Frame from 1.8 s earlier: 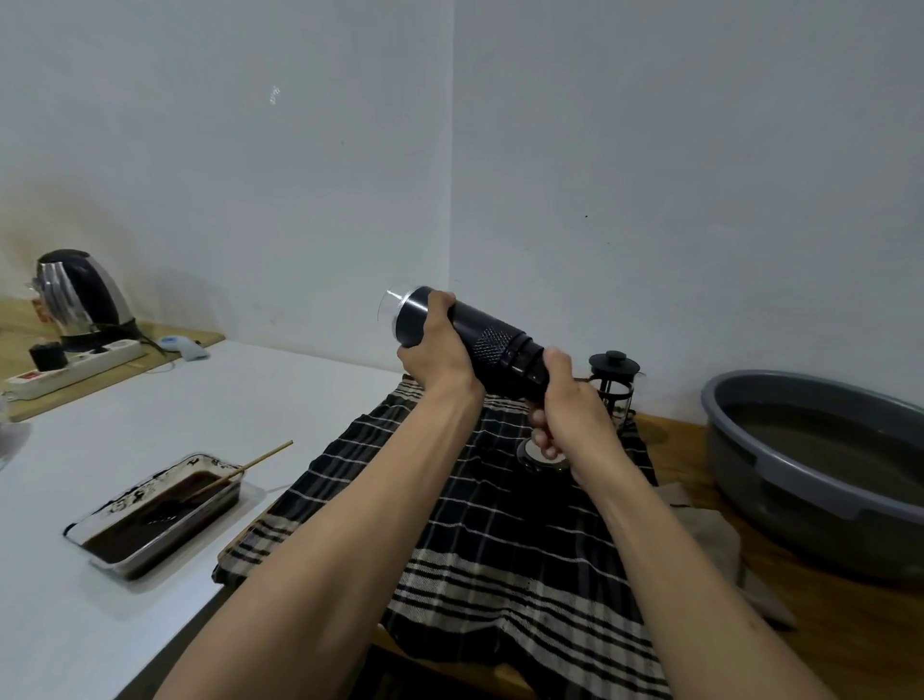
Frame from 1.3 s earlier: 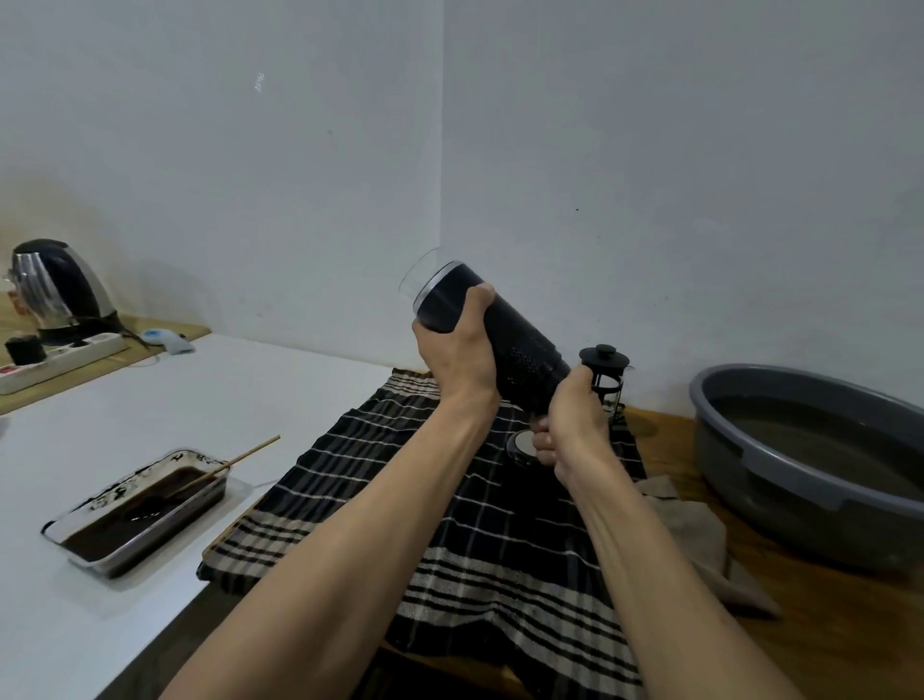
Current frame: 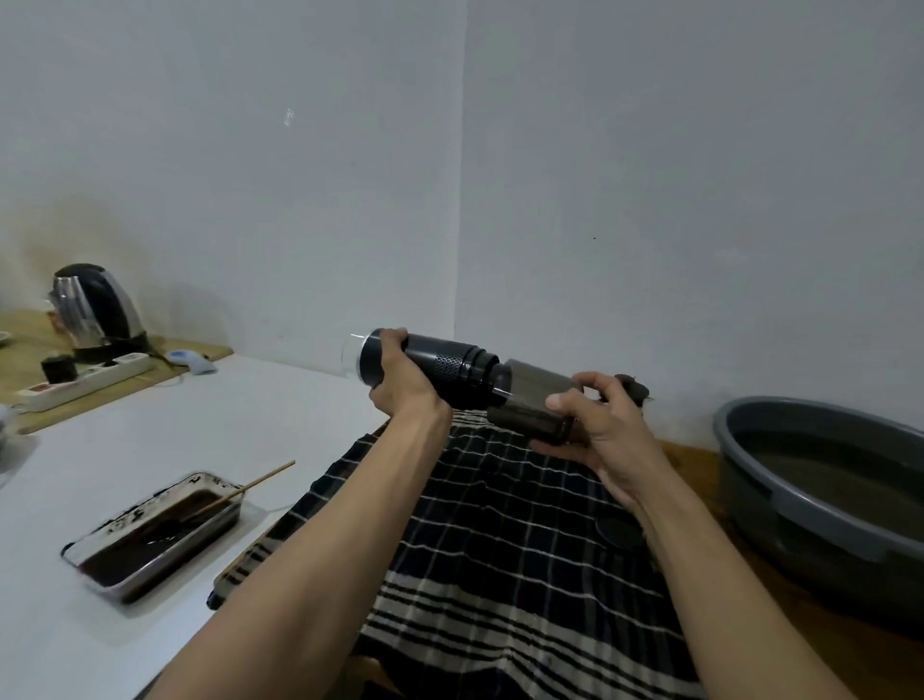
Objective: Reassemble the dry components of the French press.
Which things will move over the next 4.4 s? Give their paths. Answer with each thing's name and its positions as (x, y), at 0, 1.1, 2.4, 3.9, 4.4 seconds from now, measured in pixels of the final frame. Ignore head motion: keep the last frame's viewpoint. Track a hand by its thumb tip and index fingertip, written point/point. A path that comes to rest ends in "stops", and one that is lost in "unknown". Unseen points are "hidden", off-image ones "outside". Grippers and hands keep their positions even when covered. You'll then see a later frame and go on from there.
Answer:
black cylindrical coffee grinder body: (424, 367) (450, 356) (461, 344) (457, 337) (425, 346)
smoky translucent grinder cup: (531, 400) (549, 394) (555, 421) (532, 417) (546, 410)
left hand: (411, 327)/(408, 357) (440, 320)/(442, 340) (461, 315)/(467, 326) (457, 303)/(460, 319) (416, 304)/(415, 326)
right hand: (545, 402)/(563, 379) (530, 406)/(561, 367) (565, 381)/(542, 397) (547, 380)/(518, 401) (511, 430)/(565, 379)

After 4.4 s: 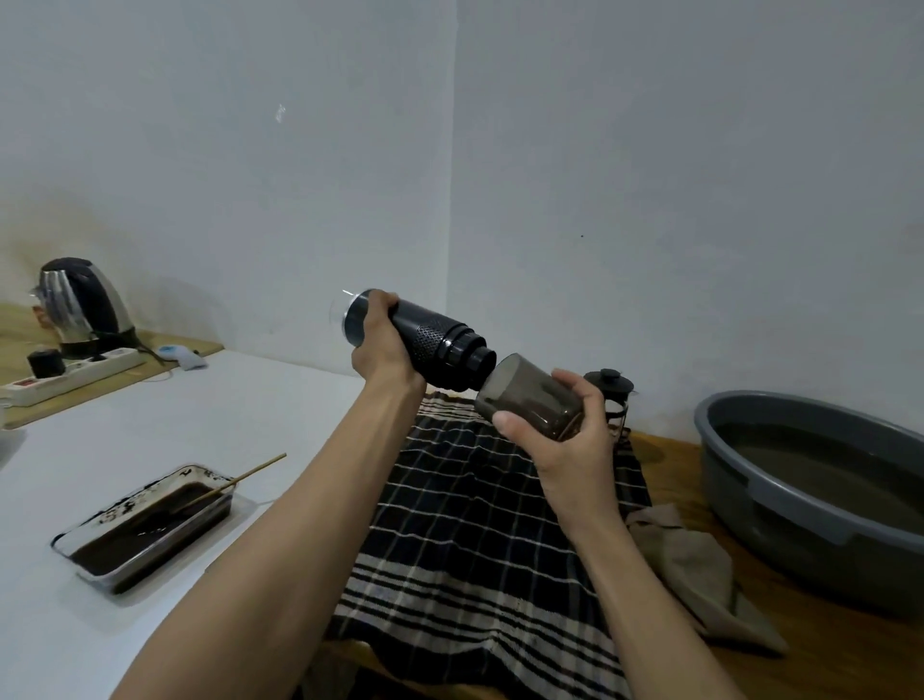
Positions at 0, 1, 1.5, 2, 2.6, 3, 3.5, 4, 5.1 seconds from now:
black cylindrical coffee grinder body: (414, 339) (441, 346) (443, 355) (412, 340) (440, 337) (434, 342) (433, 343) (426, 375) (439, 342)
smoky translucent grinder cup: (530, 398) (524, 391) (521, 400) (521, 401) (513, 384) (505, 400) (513, 385) (492, 423) (513, 415)
left hand: (406, 298)/(405, 320) (438, 309)/(434, 332) (440, 317)/(441, 338) (402, 300)/(397, 326) (437, 301)/(436, 324) (438, 307)/(430, 324) (432, 306)/(424, 328) (431, 336)/(426, 363) (441, 308)/(441, 321)
right hand: (497, 418)/(550, 370) (482, 415)/(535, 363) (487, 426)/(533, 369) (486, 427)/(535, 371) (473, 409)/(528, 357) (468, 425)/(504, 367) (475, 409)/(516, 358) (472, 449)/(483, 388) (482, 416)/(517, 374)

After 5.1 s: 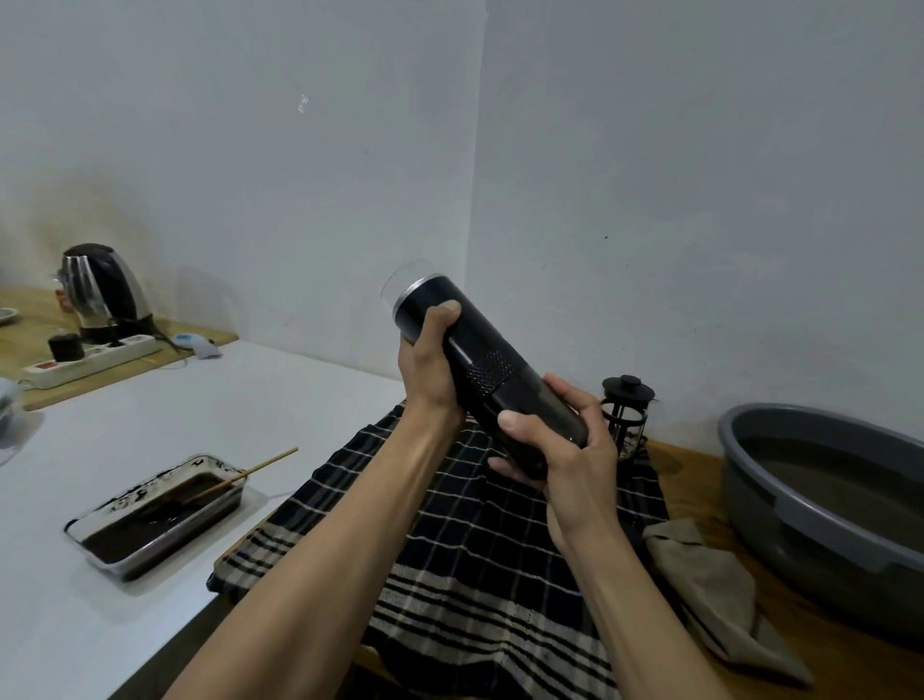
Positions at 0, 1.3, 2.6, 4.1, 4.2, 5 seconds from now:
black cylindrical coffee grinder body: (459, 342) (470, 327) (530, 359) (553, 365) (554, 363) (560, 369)
smoky translucent grinder cup: (536, 421) (508, 421) (520, 479) (546, 435) (547, 435) (549, 445)
round dark grinder lid: hidden (621, 535) (531, 271) (556, 312) (557, 310) (571, 316)
left hand: (464, 308)/(462, 320) (511, 350)/(468, 332) (565, 405)/(523, 338) (574, 397)/(547, 354) (576, 398)/(547, 361) (660, 535)/(648, 485)
right hand: (503, 422)/(541, 380) (607, 527)/(614, 492) (532, 277)/(514, 256) (539, 352)/(543, 299) (539, 354)/(552, 293) (683, 532)/(682, 532)

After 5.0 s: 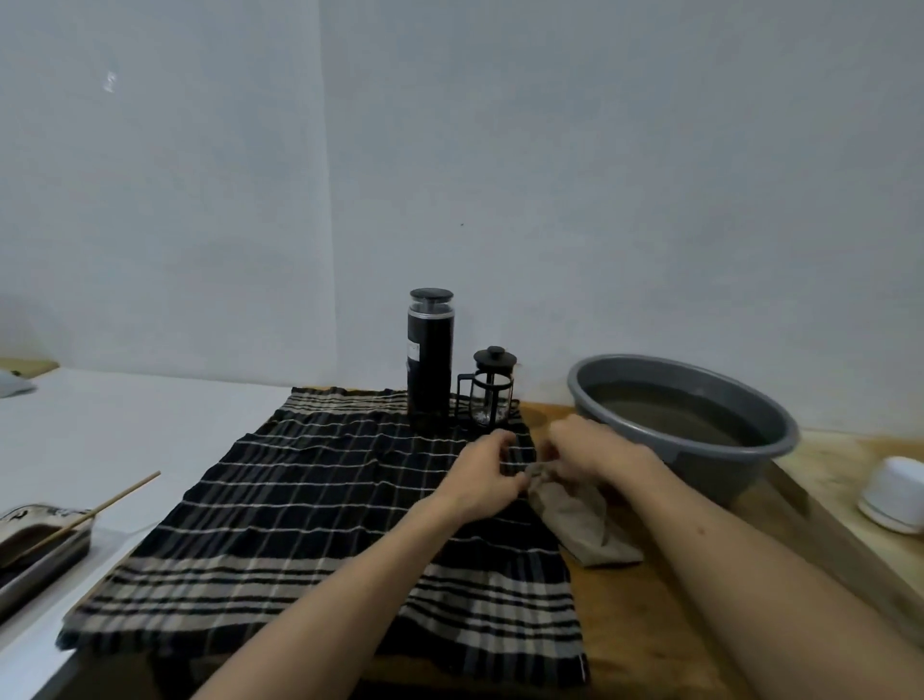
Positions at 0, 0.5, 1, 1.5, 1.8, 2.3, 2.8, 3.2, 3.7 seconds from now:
beige cloth: (577, 517) (511, 440) (544, 421) (477, 426) (479, 443) (453, 461) (457, 433) (555, 467) (724, 472)
left hand: (530, 473)/(517, 435) (551, 383)/(552, 385) (499, 337)/(470, 336) (459, 243)/(473, 299) (475, 392)/(472, 401) (472, 404)/(460, 388) (474, 368)/(469, 338) (518, 436)/(513, 429) (700, 451)/(705, 454)
right hand: (547, 467)/(547, 468) (598, 398)/(602, 401) (608, 338)/(587, 355) (555, 373)/(549, 347) (569, 389)/(558, 376) (563, 435)/(548, 410) (530, 446)/(535, 454) (621, 457)/(638, 440) (842, 488)/(846, 479)

